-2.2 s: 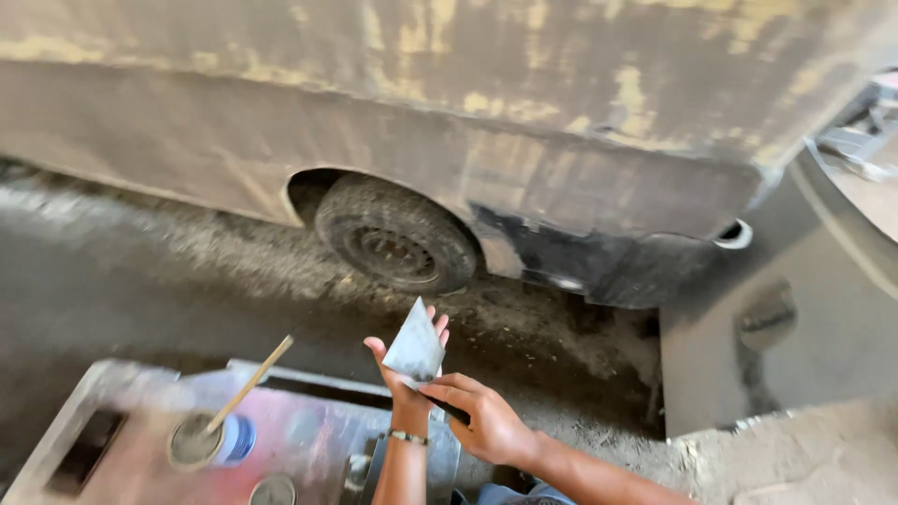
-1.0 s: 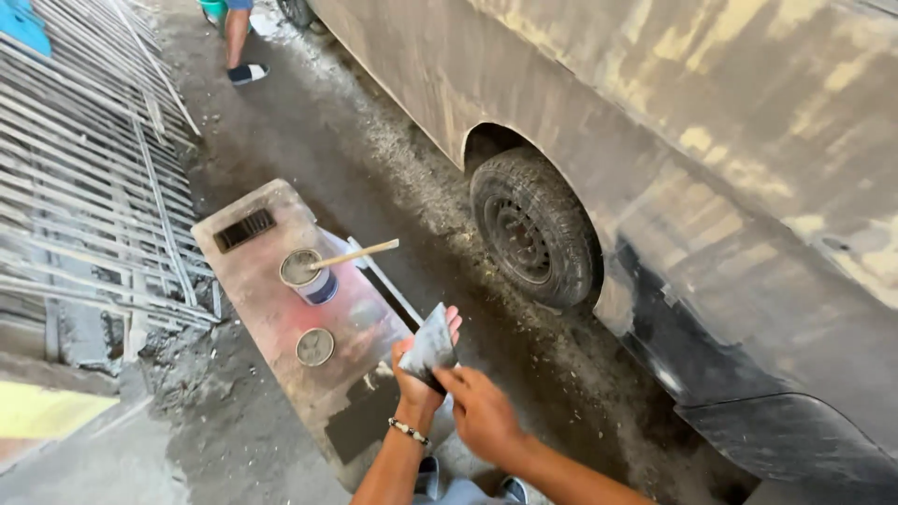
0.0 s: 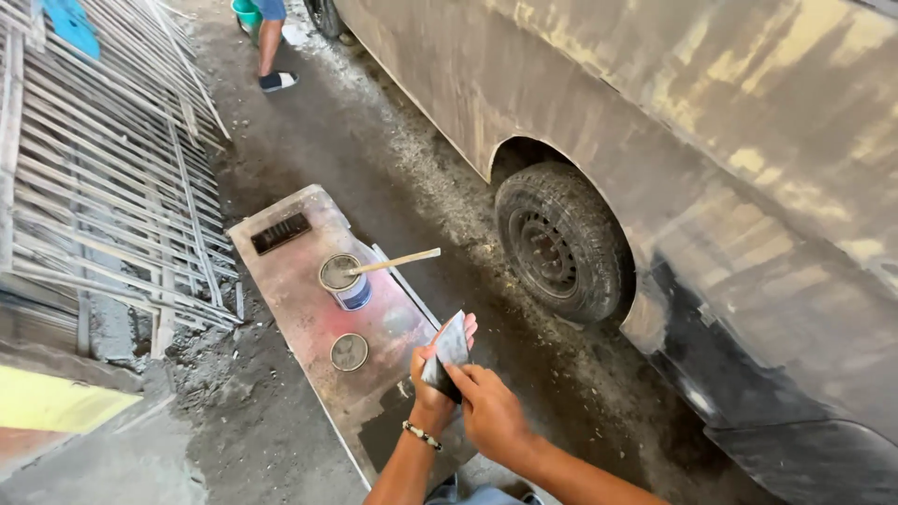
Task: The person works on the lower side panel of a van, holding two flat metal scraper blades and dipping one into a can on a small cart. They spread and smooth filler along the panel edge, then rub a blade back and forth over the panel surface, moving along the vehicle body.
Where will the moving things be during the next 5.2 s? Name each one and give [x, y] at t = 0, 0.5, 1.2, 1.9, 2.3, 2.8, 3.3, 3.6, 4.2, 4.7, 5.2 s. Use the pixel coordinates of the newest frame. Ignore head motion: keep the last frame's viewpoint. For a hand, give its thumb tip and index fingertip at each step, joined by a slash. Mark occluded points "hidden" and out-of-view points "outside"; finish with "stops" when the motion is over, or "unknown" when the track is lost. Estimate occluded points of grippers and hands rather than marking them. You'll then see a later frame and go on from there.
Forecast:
metal scraper blade: [449, 348] [441, 337] [438, 359] [432, 316] [443, 312] [437, 305] [429, 305] [426, 315] [425, 305] [433, 309] [470, 341]
darker metal scraper blade: [445, 380] [434, 369] [460, 344] [435, 368] [448, 333] [431, 336] [420, 340] [460, 301] [420, 333] [424, 343] [505, 286]
left hand: [433, 346]/[465, 317] [422, 336]/[457, 308] [434, 335]/[465, 310] [417, 304]/[445, 295] [425, 307]/[458, 297] [415, 305]/[449, 292] [408, 311]/[442, 298] [413, 312]/[423, 298] [377, 309]/[433, 290] [392, 303]/[447, 297] [451, 318]/[461, 316]
right hand: [473, 377]/[456, 349] [463, 367]/[448, 335] [477, 340]/[476, 311] [440, 371]/[435, 339] [459, 349]/[445, 313] [447, 343]/[436, 312] [442, 340]/[428, 309] [458, 322]/[455, 294] [426, 351]/[418, 322] [434, 347]/[422, 321] [508, 252]/[501, 266]

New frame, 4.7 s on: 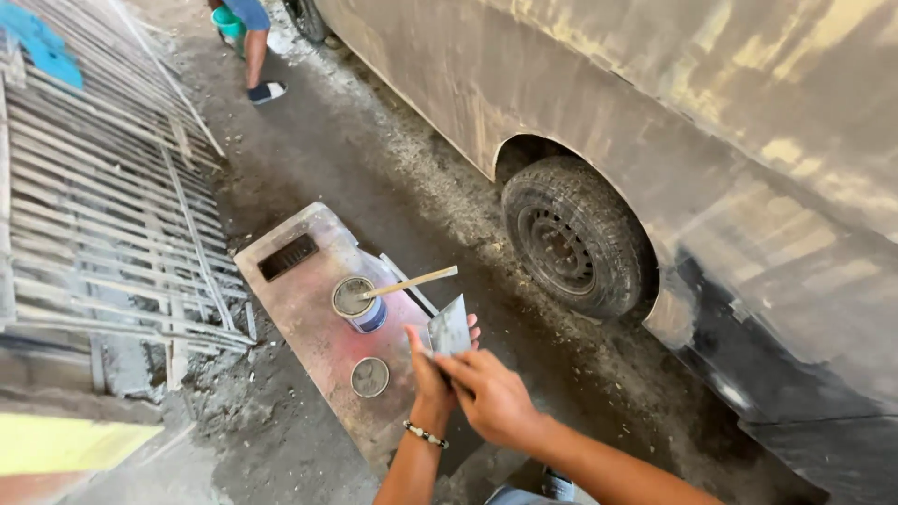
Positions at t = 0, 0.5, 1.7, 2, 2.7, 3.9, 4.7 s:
metal scraper blade: [449, 331] [492, 363] [483, 347] [442, 367] [409, 363] [386, 337] [395, 316]
darker metal scraper blade: [446, 372] [522, 301] [529, 331] [511, 335] [488, 335] [523, 320] [526, 377]
wooden stirring stick: [411, 282] [411, 282] [411, 282] [411, 282] [429, 296] [444, 284] [438, 320]
left hand: [407, 329]/[462, 317] [470, 341]/[480, 337] [466, 355]/[468, 356] [413, 371]/[419, 365] [391, 365]/[392, 363] [354, 339]/[371, 337] [360, 325]/[372, 316]
right hand: [456, 376]/[441, 350] [521, 266]/[515, 280] [533, 315]/[532, 317] [499, 305]/[491, 311] [458, 290]/[451, 285] [498, 273]/[485, 278] [492, 334]/[482, 324]

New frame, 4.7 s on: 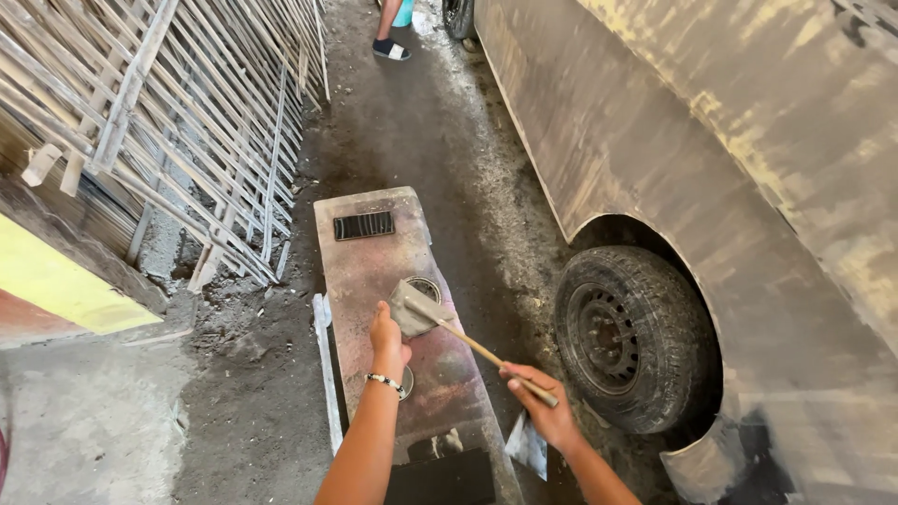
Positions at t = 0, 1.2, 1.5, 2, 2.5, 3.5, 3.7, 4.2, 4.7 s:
metal scraper blade: [417, 310] [411, 311] [411, 314] [412, 318] [401, 334] [475, 377] [521, 415] outside outside
darker metal scraper blade: [528, 445] [535, 458] [543, 444] [557, 423] [518, 382] outside outside outside outside
wooden stirring stick: [477, 348] [465, 355] [477, 340] [492, 315] [471, 302] [476, 336] stops
left hand: [380, 302]/[395, 299] [378, 301]/[394, 304] [376, 304]/[391, 302] [376, 308]/[392, 304] [367, 324]/[376, 320] [441, 346]/[466, 347] [491, 379]/[513, 387] [653, 471]/[660, 477] outside
right hand: [513, 382]/[505, 366] [505, 402]/[489, 390] [524, 376]/[510, 354] [548, 343]/[538, 325] [506, 319]/[501, 306] outside outside outside outside

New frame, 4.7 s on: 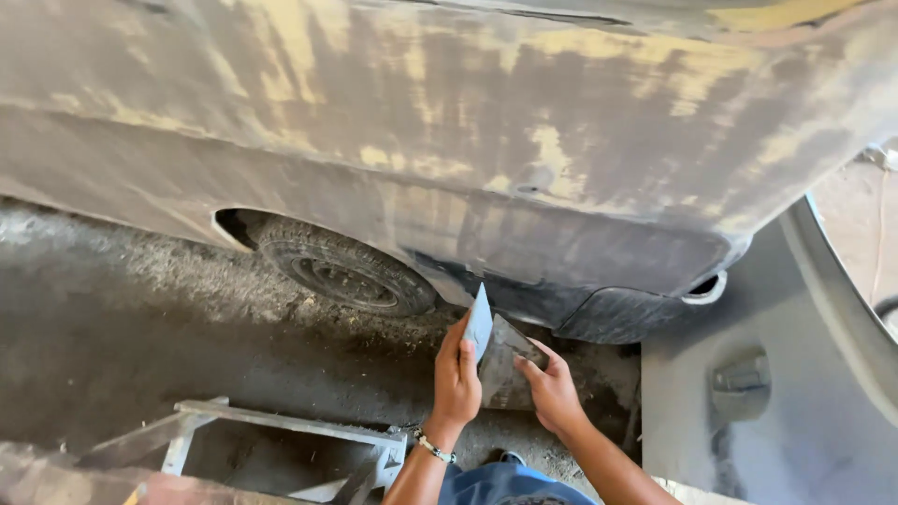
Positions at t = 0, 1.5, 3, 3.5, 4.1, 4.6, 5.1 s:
metal scraper blade: [478, 324] [458, 300] [487, 319] [498, 294] [517, 302] [518, 312] [524, 316]
darker metal scraper blade: [509, 365] [520, 356] [590, 320] [531, 323] [571, 307] [553, 317] [531, 332]
left hand: [467, 337]/[475, 308] [413, 277]/[443, 275] [458, 301]/[474, 304] [476, 268]/[492, 276] [493, 288]/[508, 285] [499, 308]/[512, 303] [505, 319]/[513, 311]
right hand: [516, 358]/[512, 341] [516, 364]/[514, 343] [605, 329]/[609, 312] [524, 337]/[526, 311] [572, 328]/[576, 301] [561, 344]/[563, 309] [542, 355]/[546, 319]

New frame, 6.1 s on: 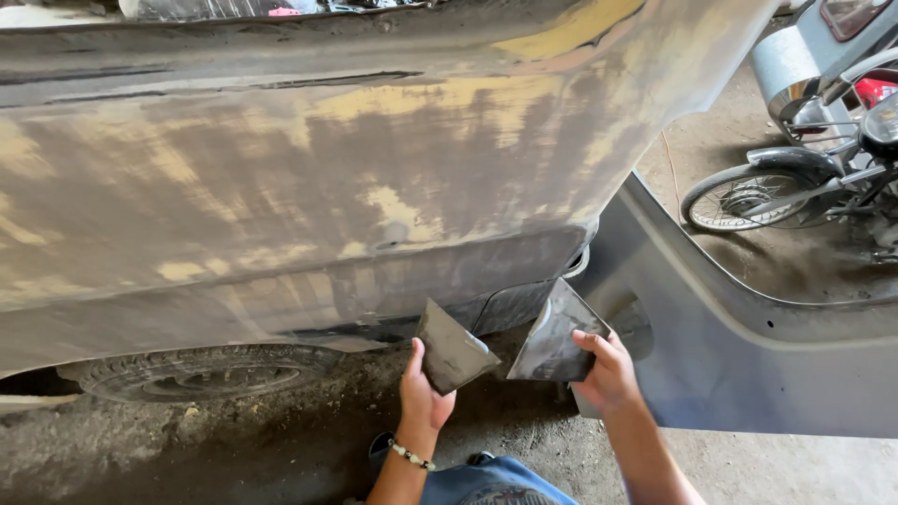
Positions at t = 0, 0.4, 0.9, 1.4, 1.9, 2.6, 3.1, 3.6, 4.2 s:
metal scraper blade: [452, 351] [402, 353] [388, 345] [392, 340] [388, 350] [391, 341] stops
darker metal scraper blade: [557, 338] [493, 338] [469, 326] [476, 325] [476, 333] [470, 312] [465, 294] [475, 278] [494, 321]
left hand: [412, 341]/[438, 326] [363, 339]/[390, 330] [357, 332]/[376, 326] [359, 320]/[384, 319] [359, 327]/[382, 330] [363, 316]/[388, 318] [366, 317]/[390, 320] [364, 316]/[388, 316] [369, 315]/[393, 313]
right hand: [576, 335]/[567, 321] [509, 340]/[504, 335] [477, 329]/[478, 322] [475, 332]/[489, 328] [473, 338]/[494, 342] [472, 316]/[474, 312] [472, 295]/[471, 292] [485, 283]/[486, 279] [501, 325]/[507, 321]

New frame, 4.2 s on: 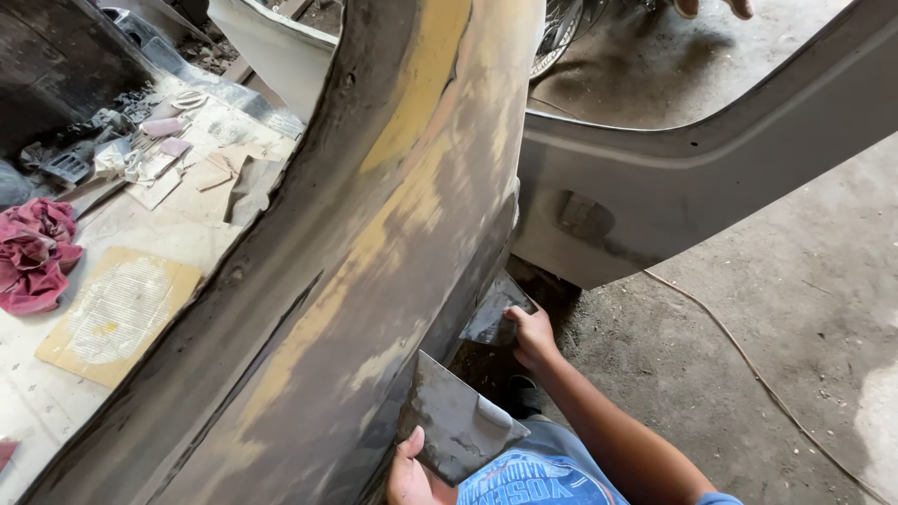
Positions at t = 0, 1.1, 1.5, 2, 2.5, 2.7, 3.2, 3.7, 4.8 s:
metal scraper blade: [459, 421] [467, 411] [456, 412] [455, 419] [441, 446] [439, 441] hidden hidden [409, 453]
darker metal scraper blade: [497, 311] [486, 288] [507, 294] [485, 316] [488, 307] [486, 297] [455, 322] [429, 368] [456, 380]
left hand: [416, 433]/[427, 401] [425, 420]/[438, 392] [415, 426]/[426, 394] [418, 435]/[425, 405] [403, 452]/[421, 427] [398, 455]/[413, 428] unknown
right hand: [507, 309]/[506, 300] [497, 282]/[494, 275] [520, 290]/[516, 274] [492, 321]/[493, 307] [488, 318]/[491, 302] [485, 314]/[485, 299] [463, 325]/[461, 314] [439, 383]/[433, 354] [465, 395]/[453, 366]

